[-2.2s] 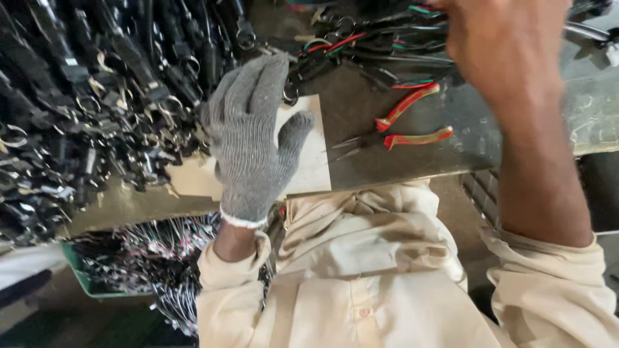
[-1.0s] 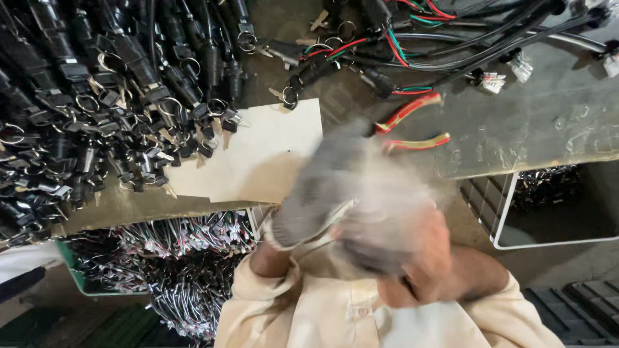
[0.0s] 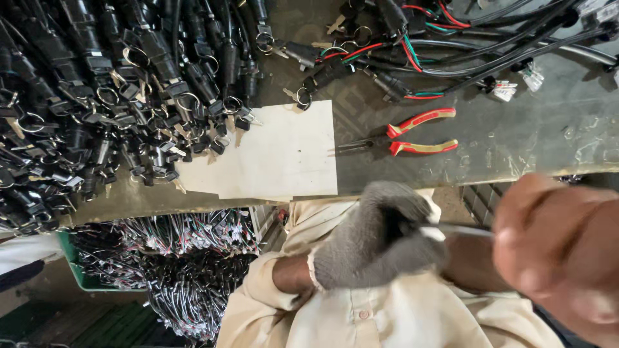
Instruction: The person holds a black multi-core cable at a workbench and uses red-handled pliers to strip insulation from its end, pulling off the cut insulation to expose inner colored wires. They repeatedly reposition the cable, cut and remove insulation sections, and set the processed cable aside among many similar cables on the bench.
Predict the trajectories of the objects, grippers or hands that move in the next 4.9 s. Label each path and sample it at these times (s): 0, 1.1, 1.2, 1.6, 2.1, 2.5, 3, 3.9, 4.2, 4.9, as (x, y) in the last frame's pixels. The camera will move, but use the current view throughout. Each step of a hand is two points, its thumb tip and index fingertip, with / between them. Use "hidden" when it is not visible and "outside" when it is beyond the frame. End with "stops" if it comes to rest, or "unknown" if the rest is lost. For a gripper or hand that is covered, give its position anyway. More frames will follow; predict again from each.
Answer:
red-handled pliers: (397, 138) (397, 138) (397, 138) (397, 138) (397, 138) (397, 138) (397, 138) (397, 138) (407, 140) (392, 170)
black cable with key switch: (464, 231) (263, 173) (258, 182) (273, 151) (255, 168) (318, 92) (295, 117) (331, 80) (409, 88) (449, 138)
left hand: (440, 263)/(425, 214) (369, 189)/(355, 171) (371, 188)/(356, 168) (376, 186)/(356, 157) (371, 177)/(350, 152) (357, 186)/(342, 139) (375, 190)/(376, 153) (345, 161)/(352, 137) (342, 165)/(349, 144) (370, 213)/(363, 161)
right hand: (587, 279)/(573, 285) (374, 194)/(373, 154) (380, 193)/(373, 154) (379, 185)/(382, 150) (378, 181)/(375, 154) (378, 172)/(375, 146) (375, 179)/(355, 165) (360, 195)/(386, 148) (396, 166)/(424, 131) (360, 172)/(394, 159)

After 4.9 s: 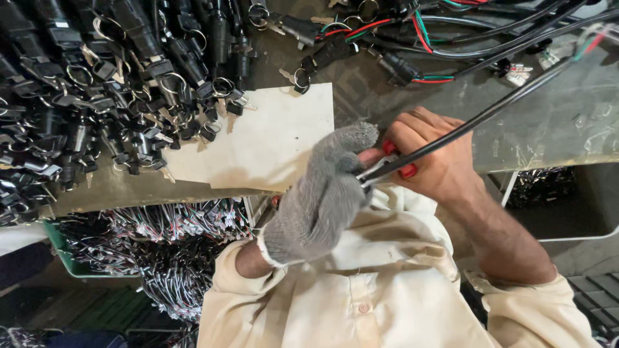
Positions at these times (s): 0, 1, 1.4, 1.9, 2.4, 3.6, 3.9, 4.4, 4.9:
red-handled pliers: (398, 160) (397, 172) (392, 178) (388, 178) (393, 127) stops
black cable with key switch: (464, 128) (453, 100) (457, 159) (422, 143) hidden hidden hidden hidden hidden
black cable with key switch: hidden hidden hidden hidden hidden (390, 245) (322, 164) (489, 274) (343, 85)
left hand: (375, 207)/(369, 151) (350, 176)/(357, 135) (360, 203)/(361, 143) (344, 200)/(349, 154) (167, 91)/(56, 68) (323, 176)/(361, 147) (303, 183)/(339, 161) (449, 289)/(452, 278) (341, 169)/(363, 153)
right hand: (362, 161)/(399, 148) (383, 173)/(391, 149) (366, 172)/(386, 161) (371, 180)/(386, 161) (413, 92)/(439, 57) (375, 250)/(366, 231) (360, 196)/(392, 195) (583, 297)/(601, 297) (410, 143)/(373, 130)

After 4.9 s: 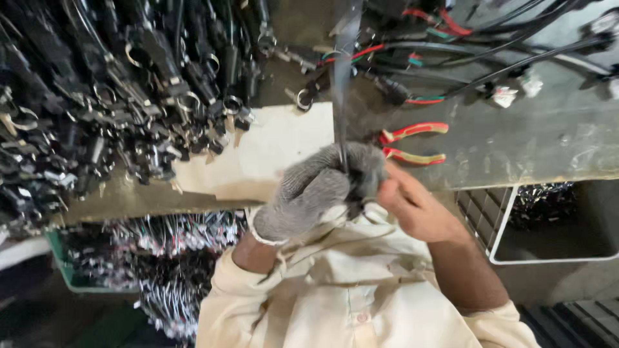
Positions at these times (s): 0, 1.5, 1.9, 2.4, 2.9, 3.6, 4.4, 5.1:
red-handled pliers: (390, 144) (390, 144) (390, 144) (393, 149) (394, 175) (392, 182) (393, 185) (384, 179)
black cable with key switch: (342, 106) (313, 127) (351, 95) (361, 88) (447, 134) (420, 106) (439, 138) (426, 141)
left hand: (341, 182)/(362, 168) (385, 215)/(395, 189) (380, 188)/(384, 175) (348, 172)/(348, 156) (362, 209)/(370, 168) (366, 199)/(353, 152) (366, 222)/(373, 163) (346, 193)/(337, 143)
right hand: (404, 159)/(371, 147) (384, 208)/(356, 185) (386, 193)/(371, 162) (376, 165)/(407, 131) (369, 178)/(394, 167) (374, 179)/(388, 166) (359, 180)/(384, 169) (368, 176)/(385, 162)

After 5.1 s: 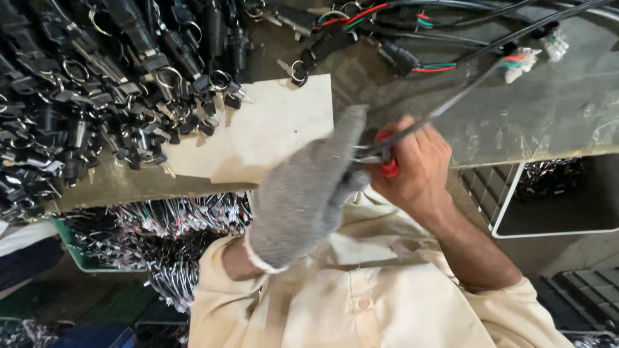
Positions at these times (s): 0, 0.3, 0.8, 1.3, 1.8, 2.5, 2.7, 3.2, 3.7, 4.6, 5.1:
red-handled pliers: (387, 158) (402, 122) stops
black cable with key switch: (440, 38) (442, 49) (445, 67) (448, 84) (448, 48) (424, 73) (467, 83) (331, 251) (321, 171) (475, 182) (289, 139)
black cable with key switch: hidden hidden hidden (450, 53) (467, 63) (450, 4) stops
left hand: (346, 173)/(335, 119) (126, 53)/outside (345, 90)/(326, 25) (393, 122)/(377, 85) (338, 100)/(331, 80) (339, 142)/(369, 125) (401, 195)/(404, 170) (371, 144)/(374, 111) (323, 193)/(341, 153) (405, 216)/(410, 211) (363, 152)/(357, 132)
right hand: (370, 153)/(389, 138) (406, 88)/(423, 49) (459, 12)/outside (488, 33)/(494, 17) (510, 35)/(510, 19) (432, 87)/(415, 88) (479, 107)/(428, 128) (372, 256)/(355, 252) (346, 203)/(344, 188) outside (410, 163)/(382, 153)

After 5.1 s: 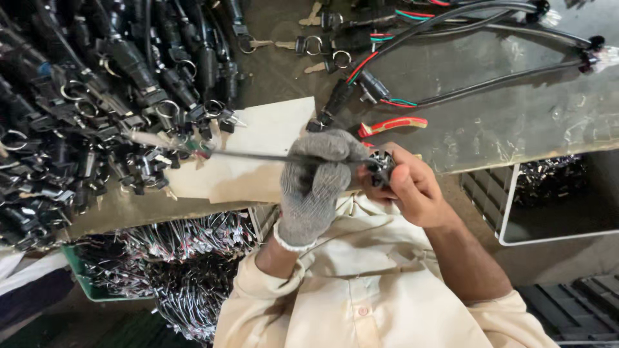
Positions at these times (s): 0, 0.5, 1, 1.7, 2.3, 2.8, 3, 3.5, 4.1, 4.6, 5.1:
red-handled pliers: (370, 133) (370, 133) (370, 133) (370, 133) (370, 133) (370, 133) (370, 133) (417, 130) (381, 167) (377, 172) (378, 175)
black cable with key switch: (280, 158) (262, 175) (265, 202) (267, 133) (264, 161) (314, 86) (313, 58) (413, 89) (436, 102) (399, 90) (419, 89)
left hand: (345, 164)/(340, 147) (349, 181)/(336, 165) (364, 181)/(356, 164) (352, 171)/(337, 140) (368, 209)/(375, 177) (366, 172)/(372, 156) (346, 156)/(358, 127) (339, 175)/(348, 153) (341, 206)/(350, 166) (346, 192)/(333, 140) (336, 185)/(337, 143)
right hand: (394, 172)/(370, 165) (373, 174)/(372, 149) (369, 172)/(370, 150) (371, 174)/(359, 162) (360, 200)/(348, 190) (375, 179)/(366, 144) (359, 180)/(381, 133) (401, 151)/(406, 136) (354, 168)/(386, 155) (370, 178)/(372, 153) (361, 181)/(378, 164)

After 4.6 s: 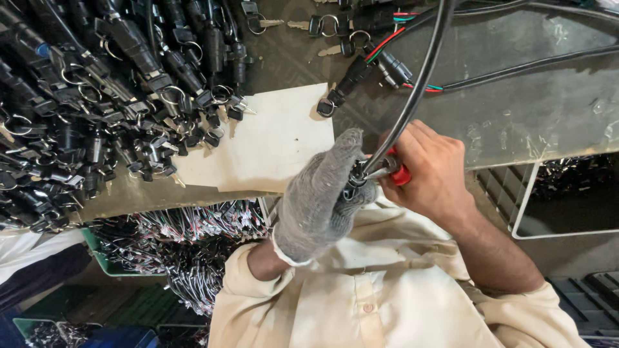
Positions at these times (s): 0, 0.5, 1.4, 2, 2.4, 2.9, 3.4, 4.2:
red-handled pliers: (395, 168) (394, 170) (385, 156) (392, 125) stops
black cable with key switch: (424, 77) (447, 77) (421, 75) hidden hidden hidden hidden hidden
black cable with key switch: (426, 16) (426, 16) (426, 16) (472, 16) (445, 86) (321, 199) (539, 238) (325, 87)
left hand: (359, 185)/(348, 132) (348, 178)/(352, 135) (340, 174)/(334, 135) (327, 130)/(292, 65) (381, 173)/(394, 157) (277, 147)/(295, 130) (425, 262)/(431, 242) (341, 152)/(354, 130)
right hand: (384, 171)/(388, 144) (375, 174)/(394, 156) (369, 157)/(389, 138) (413, 72)/(401, 53) (460, 137)/(423, 119) (347, 225)/(348, 203) (536, 265)/(497, 267) (390, 164)/(374, 121)

